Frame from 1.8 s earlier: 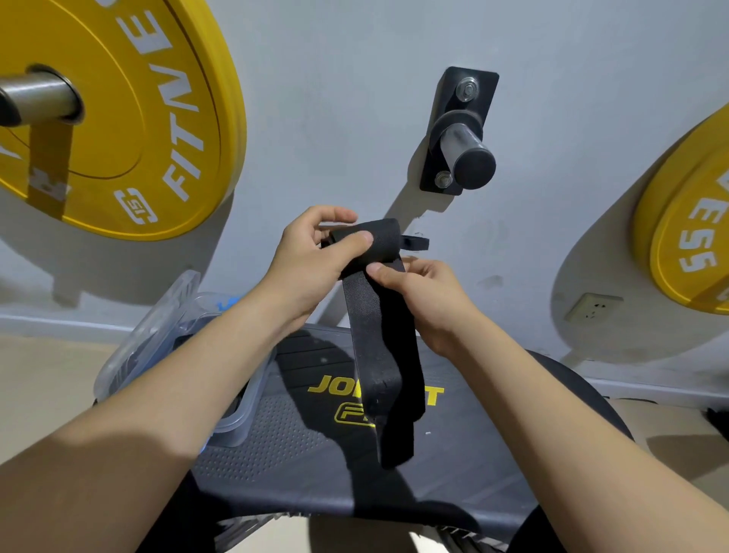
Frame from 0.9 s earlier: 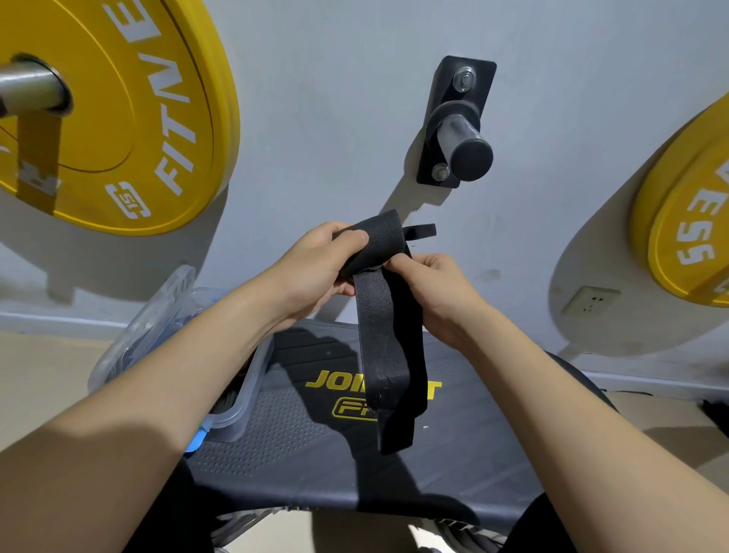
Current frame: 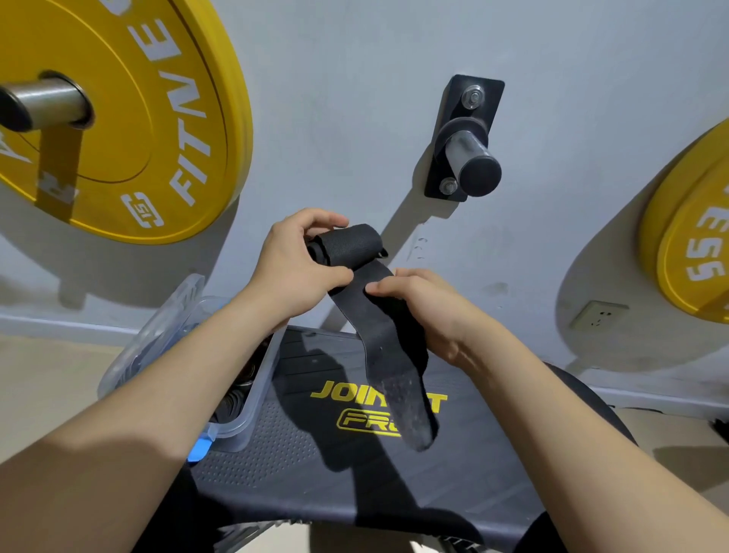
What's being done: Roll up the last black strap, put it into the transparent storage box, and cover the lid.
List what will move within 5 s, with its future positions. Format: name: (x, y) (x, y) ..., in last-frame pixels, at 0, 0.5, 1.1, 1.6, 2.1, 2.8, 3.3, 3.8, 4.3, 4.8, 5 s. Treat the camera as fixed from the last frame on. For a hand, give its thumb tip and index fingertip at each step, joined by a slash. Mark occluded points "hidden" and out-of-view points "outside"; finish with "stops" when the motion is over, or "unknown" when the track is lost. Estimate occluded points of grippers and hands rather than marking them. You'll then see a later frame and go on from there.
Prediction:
black strap: (367, 291) (394, 278) (408, 278) (399, 283) (408, 268) (401, 262) (388, 270) (396, 265) (395, 258) (382, 257) (379, 264)
left hand: (348, 275)/(348, 228) (360, 299)/(392, 276) (421, 314)/(409, 314) (411, 308)/(389, 256) (411, 298)/(387, 225) (417, 271)/(394, 250) (398, 287)/(385, 253) (402, 285)/(381, 278) (385, 247)/(398, 262) (365, 259)/(375, 242) (365, 261)/(381, 232)
right hand: (366, 291)/(367, 296) (429, 261)/(401, 239) (429, 236)/(437, 243) (419, 263)/(423, 271) (434, 252)/(420, 260) (425, 243)/(427, 249) (394, 250)/(383, 256) (410, 240)/(413, 225) (418, 228)/(421, 244) (414, 236)/(392, 263) (397, 257)/(398, 278)

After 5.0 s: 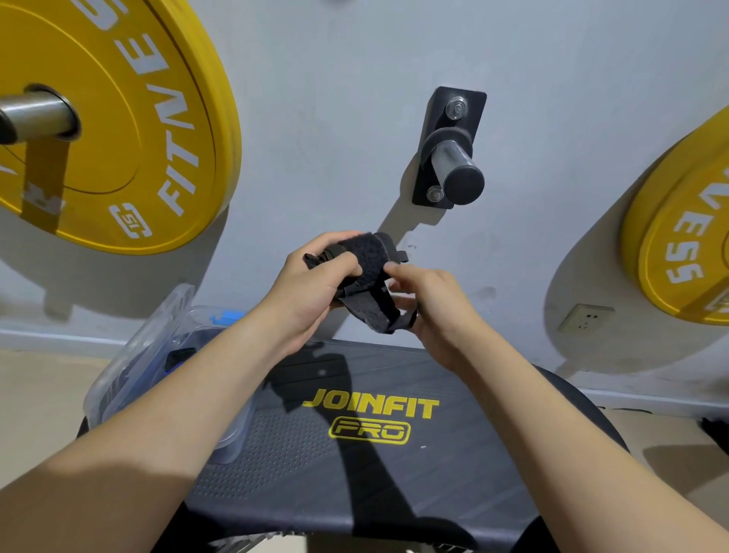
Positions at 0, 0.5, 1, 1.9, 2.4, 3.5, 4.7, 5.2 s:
black strap: (367, 271) (374, 267) (362, 279) (351, 280) (363, 297) (349, 307) (370, 278) (369, 272)
left hand: (353, 269)/(369, 240) (378, 296)/(355, 258) (384, 315)/(367, 245) (370, 309)/(357, 249) (379, 330)/(370, 264) (339, 322)/(346, 267) (369, 279)/(374, 237) (352, 283)/(364, 249)
right hand: (384, 265)/(385, 285) (395, 266)/(371, 270) (378, 278)/(370, 265) (366, 275)/(357, 262) (380, 270)/(385, 275) (396, 330)/(402, 344) (372, 264)/(366, 294) (397, 266)/(392, 277)

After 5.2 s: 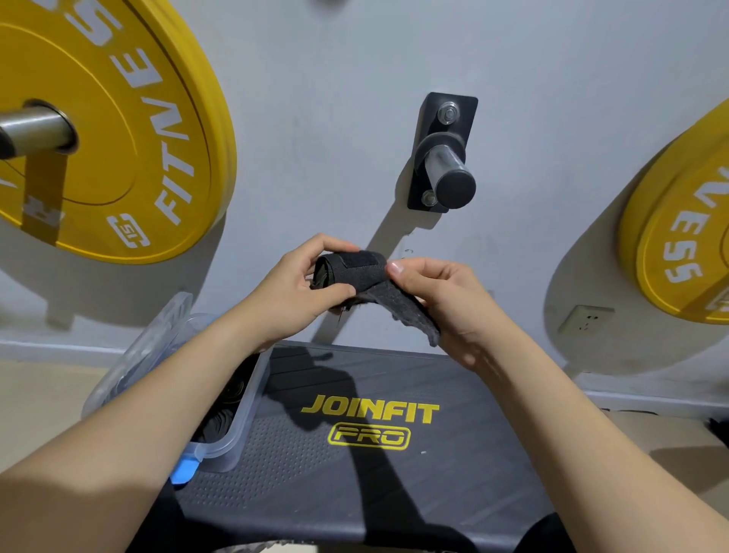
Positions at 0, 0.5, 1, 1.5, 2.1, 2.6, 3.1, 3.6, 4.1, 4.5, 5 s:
black strap: (362, 277) (362, 277) (372, 281) (365, 267) (366, 280) (359, 289) (350, 283) (336, 285) (258, 289) (205, 324) (203, 338)
left hand: (346, 289)/(357, 255) (331, 275)/(351, 257) (372, 277)/(368, 289) (364, 261)/(361, 265) (379, 271)/(358, 263) (372, 287)/(352, 280) (361, 263)/(348, 249) (322, 259)/(333, 263) (222, 370)/(213, 363) (220, 420)/(212, 369) (223, 412)/(221, 381)
right hand: (390, 271)/(385, 282) (390, 274)/(384, 259) (384, 264)/(394, 272) (375, 251)/(383, 263) (372, 266)/(361, 260) (368, 271)/(369, 277) (365, 273)/(373, 273) (342, 266)/(342, 270) (254, 290)/(261, 268) (209, 336)/(213, 302) (218, 350)/(201, 327)

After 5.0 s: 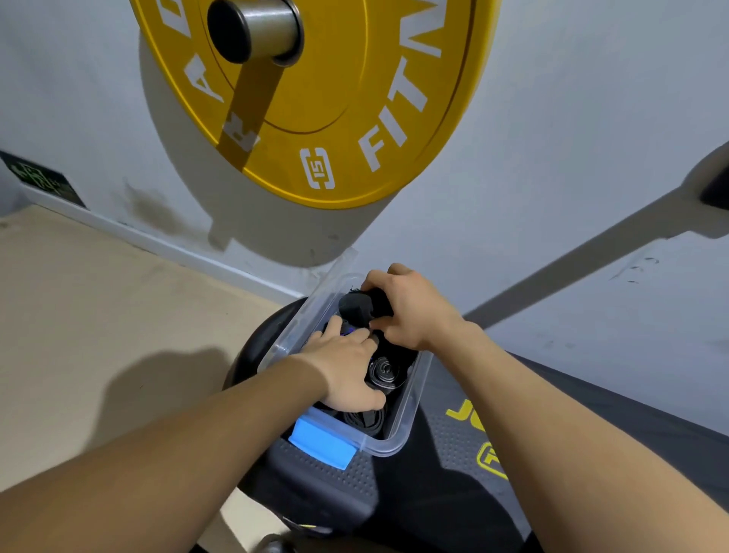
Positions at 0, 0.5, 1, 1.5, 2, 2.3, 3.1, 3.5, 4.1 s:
black strap: (367, 307) (356, 313) (350, 315) (357, 316) hidden hidden hidden hidden hidden
transparent lid with blue handle: (310, 314) (310, 314) (310, 314) (313, 312) (351, 318) (361, 375) (360, 360) (360, 355) (370, 351)
left hand: (380, 398)/(373, 356) (379, 399)/(370, 362) (380, 402)/(373, 355) (319, 313)/(314, 285) (380, 329)/(365, 306) (454, 417)/(428, 358) (329, 353)/(309, 331) (328, 360)/(300, 342) (335, 366)/(302, 313)
right hand: (380, 324)/(366, 292) (362, 331)/(343, 299) (374, 320)/(364, 318) (404, 328)/(379, 321) (419, 298)/(409, 327) (431, 351)/(445, 364) (419, 380)/(425, 402) (397, 386)/(441, 354) (419, 362)/(444, 325)

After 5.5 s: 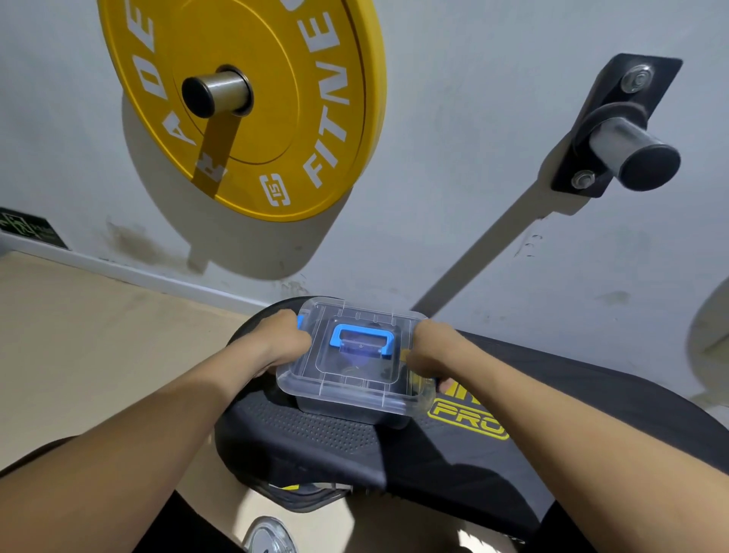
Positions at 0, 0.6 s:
transparent storage box: (355, 371) (333, 331)
transparent lid with blue handle: (358, 353) (334, 312)
left hand: (299, 341)/(299, 339) (302, 360)/(297, 300)
right hand: (420, 353)/(425, 364) (343, 370)/(361, 315)

